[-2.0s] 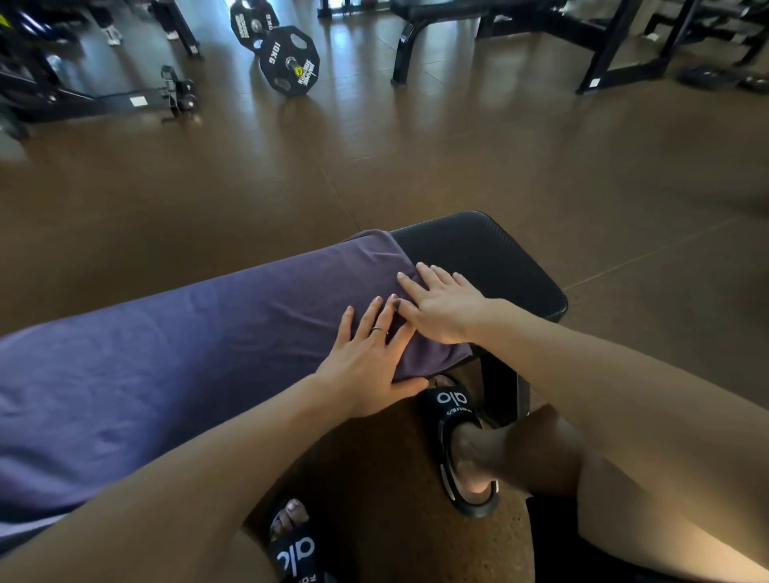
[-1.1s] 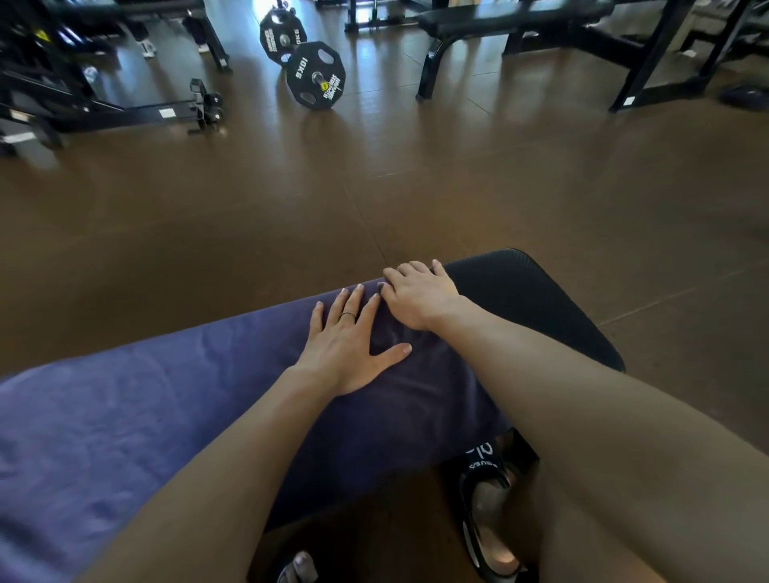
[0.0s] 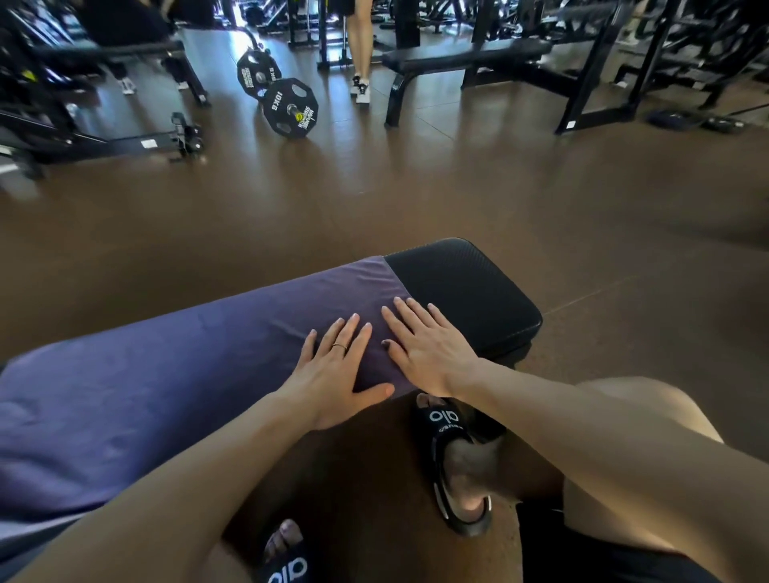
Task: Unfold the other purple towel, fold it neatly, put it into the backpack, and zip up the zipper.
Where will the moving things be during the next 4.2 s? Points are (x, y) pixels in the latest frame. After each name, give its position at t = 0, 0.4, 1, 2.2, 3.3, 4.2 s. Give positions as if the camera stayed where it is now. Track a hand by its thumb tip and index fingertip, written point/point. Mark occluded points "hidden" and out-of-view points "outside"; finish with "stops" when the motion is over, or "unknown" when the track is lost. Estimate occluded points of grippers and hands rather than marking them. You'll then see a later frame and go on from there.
purple towel: (210, 373) (214, 376) (257, 363) (264, 374) (243, 375) (157, 375)
left hand: (387, 380)/(369, 319) (316, 378)/(297, 323) (41, 466)/outside (97, 336)/(94, 343) (432, 380)/(440, 342) (133, 386)/(130, 400)
right hand: (386, 338)/(384, 304) (299, 348)/(290, 314) (159, 436)/(147, 394) (210, 329)/(209, 303) (376, 253)/(370, 242) (234, 235)/(224, 225)

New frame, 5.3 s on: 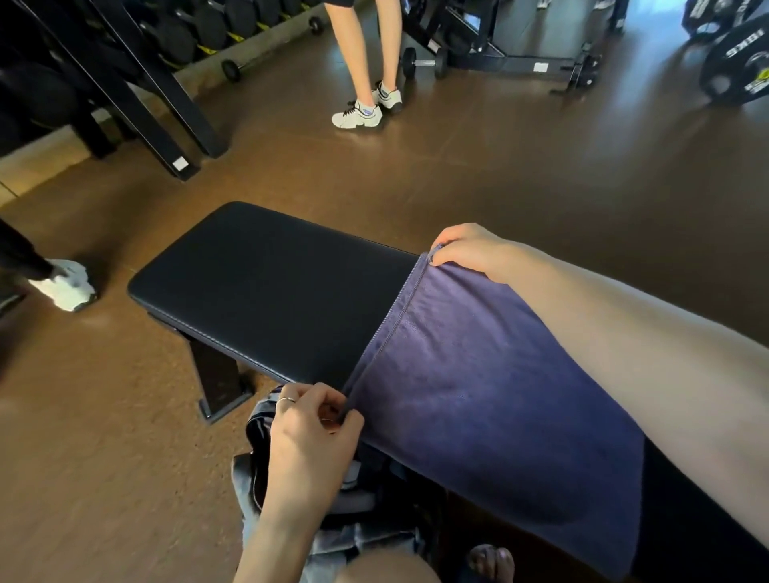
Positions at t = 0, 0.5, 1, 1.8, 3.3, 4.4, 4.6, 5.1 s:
purple towel: (493, 397) (501, 372) (583, 305) (709, 290) outside (695, 473) (708, 487) (650, 442)
left hand: (351, 417)/(352, 416) (337, 361)/(340, 361) (410, 205)/(417, 195) (513, 104)/(526, 86) (589, 37)/(621, 9) (452, 478)/(476, 489) (495, 478)/(530, 456) (576, 390)/(558, 336)
right hand: (434, 259)/(429, 258) (514, 203)/(515, 191) outside outside outside outside outside (709, 482)/(736, 421)

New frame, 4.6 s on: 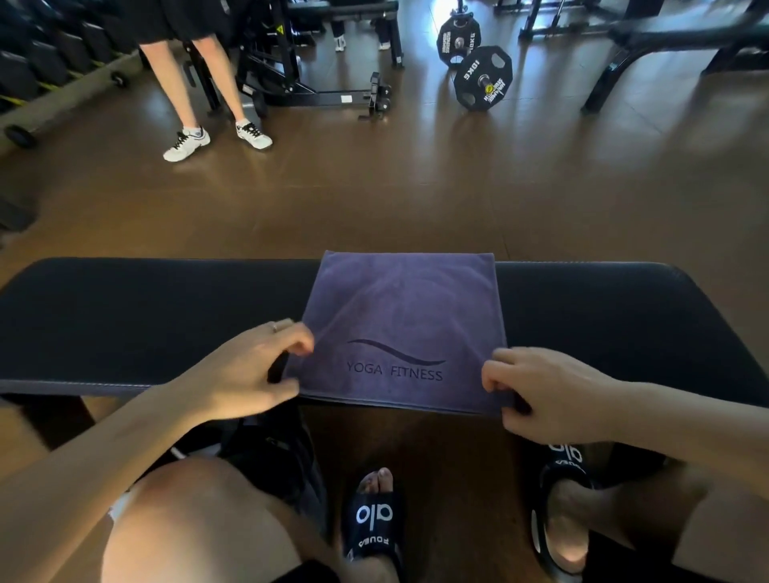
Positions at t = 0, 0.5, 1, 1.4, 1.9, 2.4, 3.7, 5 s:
purple towel: (402, 327) (404, 327) (406, 334) (397, 330) (405, 324) (358, 318) (341, 333) (350, 311)
left hand: (299, 379)/(314, 354) (356, 312)/(344, 283) (370, 278)/(358, 254) (504, 380)/(480, 347) (504, 422)/(500, 403) (325, 361)/(336, 362) (282, 381)/(269, 383) (298, 362)/(304, 351)
right hand: (495, 407)/(487, 395) (427, 333)/(440, 296) (450, 280)/(459, 257) (485, 255)/(488, 244) (496, 249)/(491, 237) (375, 208)/(373, 191) (339, 244)/(337, 231) (388, 339)/(387, 345)

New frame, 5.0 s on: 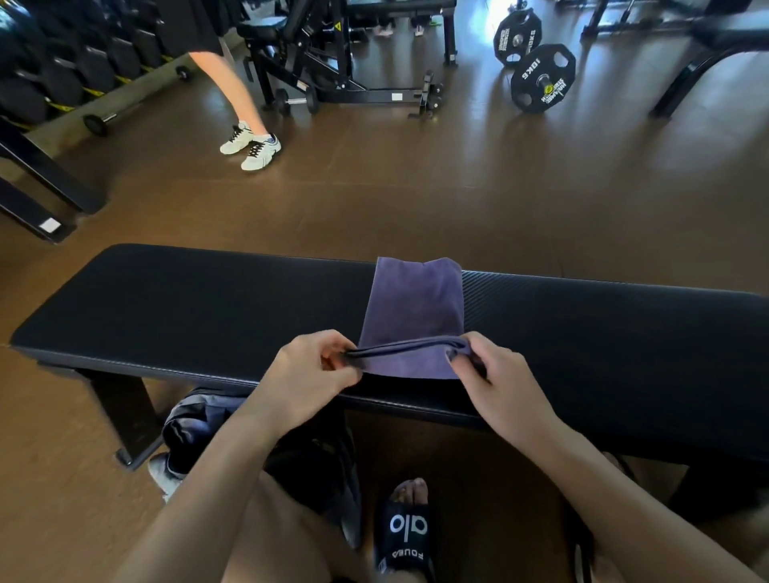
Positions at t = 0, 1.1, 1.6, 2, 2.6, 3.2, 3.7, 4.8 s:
purple towel: (412, 322) (415, 318) (413, 307) (412, 309) (415, 310) (410, 301) (395, 332) (284, 407)
left hand: (357, 370)/(364, 360) (385, 336)/(398, 333) (379, 335)/(386, 328) (381, 301)/(371, 290) (384, 309)/(390, 290) (380, 300)/(379, 289) (369, 322)/(366, 317) (259, 378)/(253, 380)
right hand: (449, 355)/(447, 361) (442, 361)/(443, 347) (449, 318)/(452, 327) (446, 292)/(451, 296) (443, 295)/(453, 296) (437, 287)/(441, 287) (423, 307)/(425, 310) (317, 403)/(320, 397)

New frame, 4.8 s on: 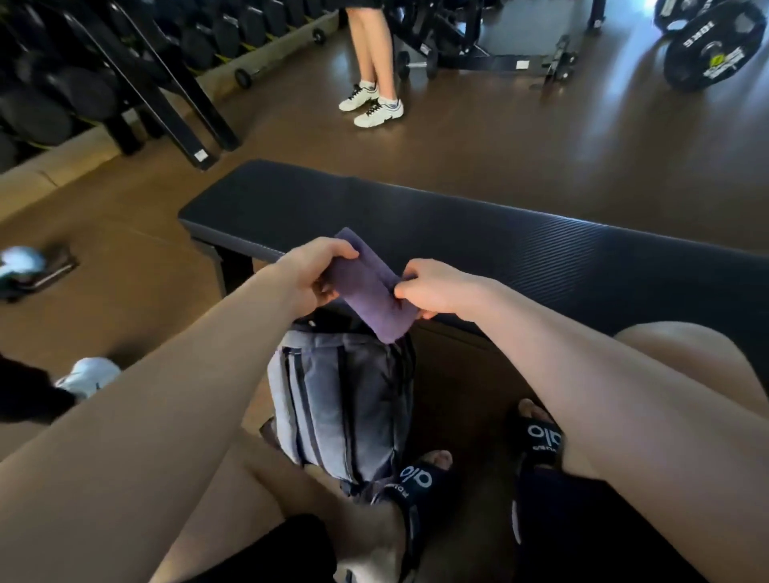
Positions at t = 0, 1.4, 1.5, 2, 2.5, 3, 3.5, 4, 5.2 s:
left hand: (356, 256)/(351, 256) (288, 314)/(282, 318) (298, 302)/(287, 303) (363, 337)/(347, 331) (329, 293)/(333, 289) (352, 338)/(353, 318) (366, 349)/(362, 337) (364, 329)/(361, 336) (250, 297)/(247, 302)
right hand: (398, 290)/(401, 290) (318, 325)/(326, 329) (348, 307)/(345, 311) (381, 350)/(388, 345) (384, 335)/(381, 350) (361, 340)/(362, 347) (353, 339)/(359, 351) (355, 345)/(359, 330) (323, 318)/(328, 312)

